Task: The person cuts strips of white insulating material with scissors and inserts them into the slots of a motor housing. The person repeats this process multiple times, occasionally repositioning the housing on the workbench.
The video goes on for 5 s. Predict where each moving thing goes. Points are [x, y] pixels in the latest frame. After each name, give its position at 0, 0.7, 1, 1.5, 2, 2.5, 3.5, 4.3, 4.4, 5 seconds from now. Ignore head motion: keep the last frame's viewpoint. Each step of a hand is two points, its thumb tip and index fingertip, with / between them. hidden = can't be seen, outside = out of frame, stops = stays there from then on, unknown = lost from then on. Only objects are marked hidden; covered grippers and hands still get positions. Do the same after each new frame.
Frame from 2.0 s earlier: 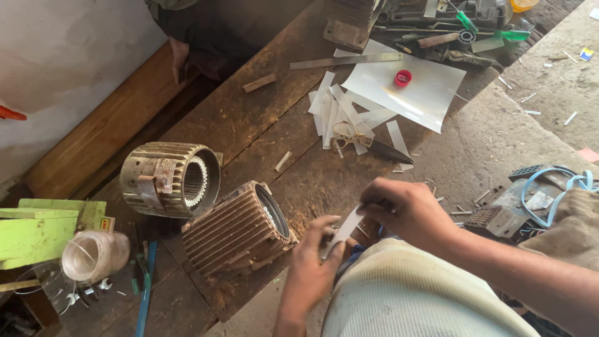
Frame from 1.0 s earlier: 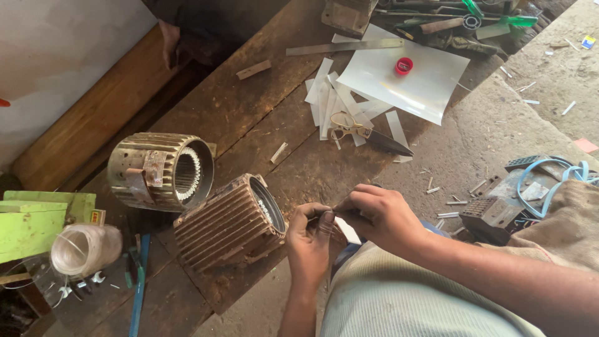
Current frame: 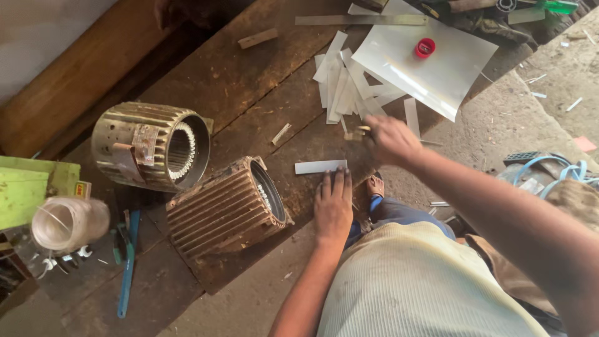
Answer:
brass-handled scissors: [379, 137] [376, 168] [371, 149] [373, 163] [365, 158] [372, 171] [364, 129] stops
white insulation strip: [321, 167] [321, 166] [314, 177] [353, 187] [308, 170] [315, 169] [314, 169] [266, 182] hidden hidden
left hand: [346, 192]/[345, 169] [346, 188]/[346, 174] [343, 175]/[350, 164] [341, 173]/[336, 168] [340, 162]/[338, 161] [338, 191]/[339, 174] [303, 173]/[302, 168] [233, 218]/[199, 211] stops
right hand: [362, 136]/[365, 126] [360, 168]/[353, 155] [354, 156]/[364, 157] [343, 173]/[345, 166] [352, 156]/[358, 146] [361, 173]/[349, 159] [327, 178]/[312, 156] [270, 186]/[265, 175] [268, 185]/[260, 175] [270, 184]/[255, 177]

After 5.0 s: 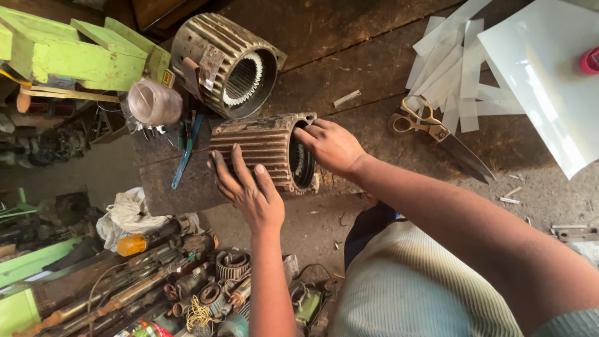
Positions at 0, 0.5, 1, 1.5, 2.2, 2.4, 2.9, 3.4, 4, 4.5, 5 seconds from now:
rusty brown finned motor housing: [264, 153] [262, 154] [263, 154] [261, 155] [258, 157] [263, 151] [280, 157] [251, 159] [241, 163] [278, 155] [263, 151]
left hand: [259, 167]/[235, 147] [258, 168]/[234, 148] [258, 168]/[234, 147] [259, 168]/[234, 147] [258, 174]/[236, 152] [223, 184]/[210, 164] [242, 152]/[248, 145] [253, 147]/[256, 140] [251, 143]/[255, 143] [157, 216]/[181, 215] [238, 264]/[269, 237]
right hand: [312, 147]/[301, 134] [317, 155]/[304, 142] [314, 152]/[306, 140] [312, 154]/[306, 143] [309, 152]/[307, 143] [317, 154]/[318, 140] [337, 158]/[338, 146] [322, 160]/[331, 144] [315, 163]/[328, 143] [340, 152]/[341, 142] [384, 210]/[376, 196]

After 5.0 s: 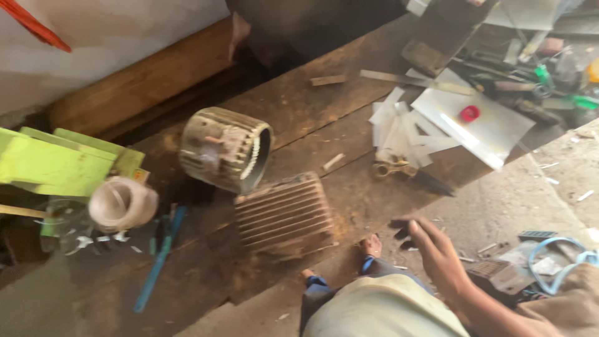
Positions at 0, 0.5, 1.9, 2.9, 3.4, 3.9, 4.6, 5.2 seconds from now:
white insulation strip: hidden hidden hidden hidden hidden hidden [398, 217] [405, 236]
left hand: [354, 285]/[361, 256] [400, 213]/[397, 192] [425, 153]/[413, 135] [371, 150]/[367, 154] unknown
right hand: [412, 227]/[394, 225] [451, 229]/[428, 193] [482, 301]/[480, 301] [489, 241]/[482, 240] [481, 174]/[465, 157] [457, 193]/[447, 179] [424, 206]/[425, 198] [424, 219]/[428, 212]

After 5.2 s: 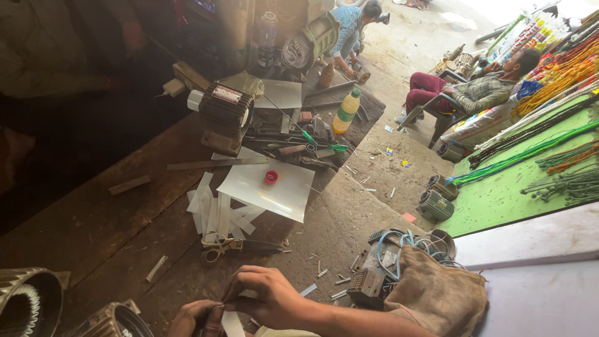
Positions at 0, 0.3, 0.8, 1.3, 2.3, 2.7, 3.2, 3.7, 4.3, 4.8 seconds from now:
brass-handled scissors: [237, 244] [237, 244] [237, 244] [237, 244] [237, 244] [225, 248] [243, 269] [254, 270] [247, 268] [254, 266]
white insulation strip: [232, 324] [217, 313] [230, 305] [227, 333] [237, 324] [178, 286] [197, 292] [199, 291] [196, 282] [226, 286]
left hand: [219, 305]/[217, 305] [216, 303]/[202, 298] [228, 313]/[214, 295] [220, 312]/[218, 301] [226, 303]/[224, 299] [217, 269]/[216, 266] [243, 298]/[220, 280] [236, 302]/[225, 289] [227, 296]/[229, 286] [215, 282]/[211, 278]
right hand: [228, 308]/[230, 299] [234, 307]/[230, 290] [239, 284]/[236, 268] [233, 322]/[226, 313] [242, 305]/[240, 297] [228, 257]/[219, 241] [236, 274]/[225, 264] [239, 278]/[227, 270] [222, 267]/[225, 274] [225, 281]/[225, 265]

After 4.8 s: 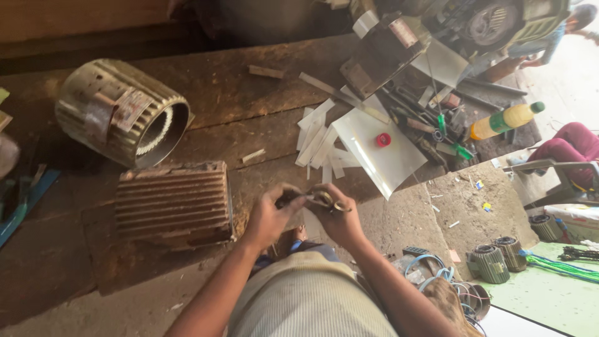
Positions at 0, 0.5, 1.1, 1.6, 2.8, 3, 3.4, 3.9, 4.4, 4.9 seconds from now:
rusty brown finned motor housing: [174, 206] [174, 206] [174, 206] [174, 206] [176, 205] [176, 204] [176, 204] [166, 214] stops
brass-handled scissors: [335, 208] [314, 209] [315, 211] [320, 172] [319, 178] stops
white insulation strip: [307, 208] [267, 197] [267, 195] hidden hidden hidden [226, 223] [228, 222] hidden hidden
left hand: [303, 199]/[301, 194] [291, 219]/[288, 209] [288, 220]/[289, 208] [290, 195]/[292, 186] [195, 230]/[145, 215] [194, 230]/[145, 214] [191, 233]/[142, 217] [115, 227]/[116, 246] [114, 231]/[106, 235] [117, 229]/[98, 232]
right hand: [307, 204]/[314, 190] [299, 202]/[301, 194] [303, 206]/[297, 193] [309, 178]/[319, 155] [225, 224]/[225, 226] [225, 224]/[223, 224] [233, 224]/[229, 217] [239, 221]/[235, 221] [228, 224]/[231, 225] [225, 226]/[226, 224]

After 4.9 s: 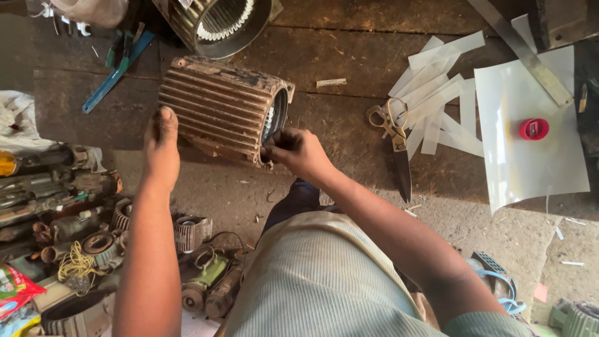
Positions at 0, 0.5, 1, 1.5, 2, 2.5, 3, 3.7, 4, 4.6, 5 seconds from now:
rusty brown finned motor housing: [225, 110] [224, 108] [226, 110] [235, 108] [249, 119] [247, 114] stops
white insulation strip: hidden hidden hidden hidden hidden hidden hidden [387, 220] [392, 231] [367, 241] [331, 239]
left hand: [165, 113]/[164, 107] [164, 112]/[172, 104] [175, 128]/[163, 109] [225, 132]/[201, 106] [212, 101]/[196, 92] [215, 102]/[194, 95] [227, 171]/[210, 153] [383, 220]/[386, 209] [387, 228]/[390, 222] [373, 224]/[373, 213] [341, 218]/[343, 206]
right hand: [266, 150]/[270, 149] [260, 153]/[270, 149] [267, 181]/[268, 158] [251, 176]/[259, 155] [276, 130]/[277, 121] [417, 103]/[431, 102] [463, 85]/[478, 75] [406, 225]/[406, 218] [397, 246]/[397, 236] [393, 219]/[394, 214] [354, 218]/[363, 214]

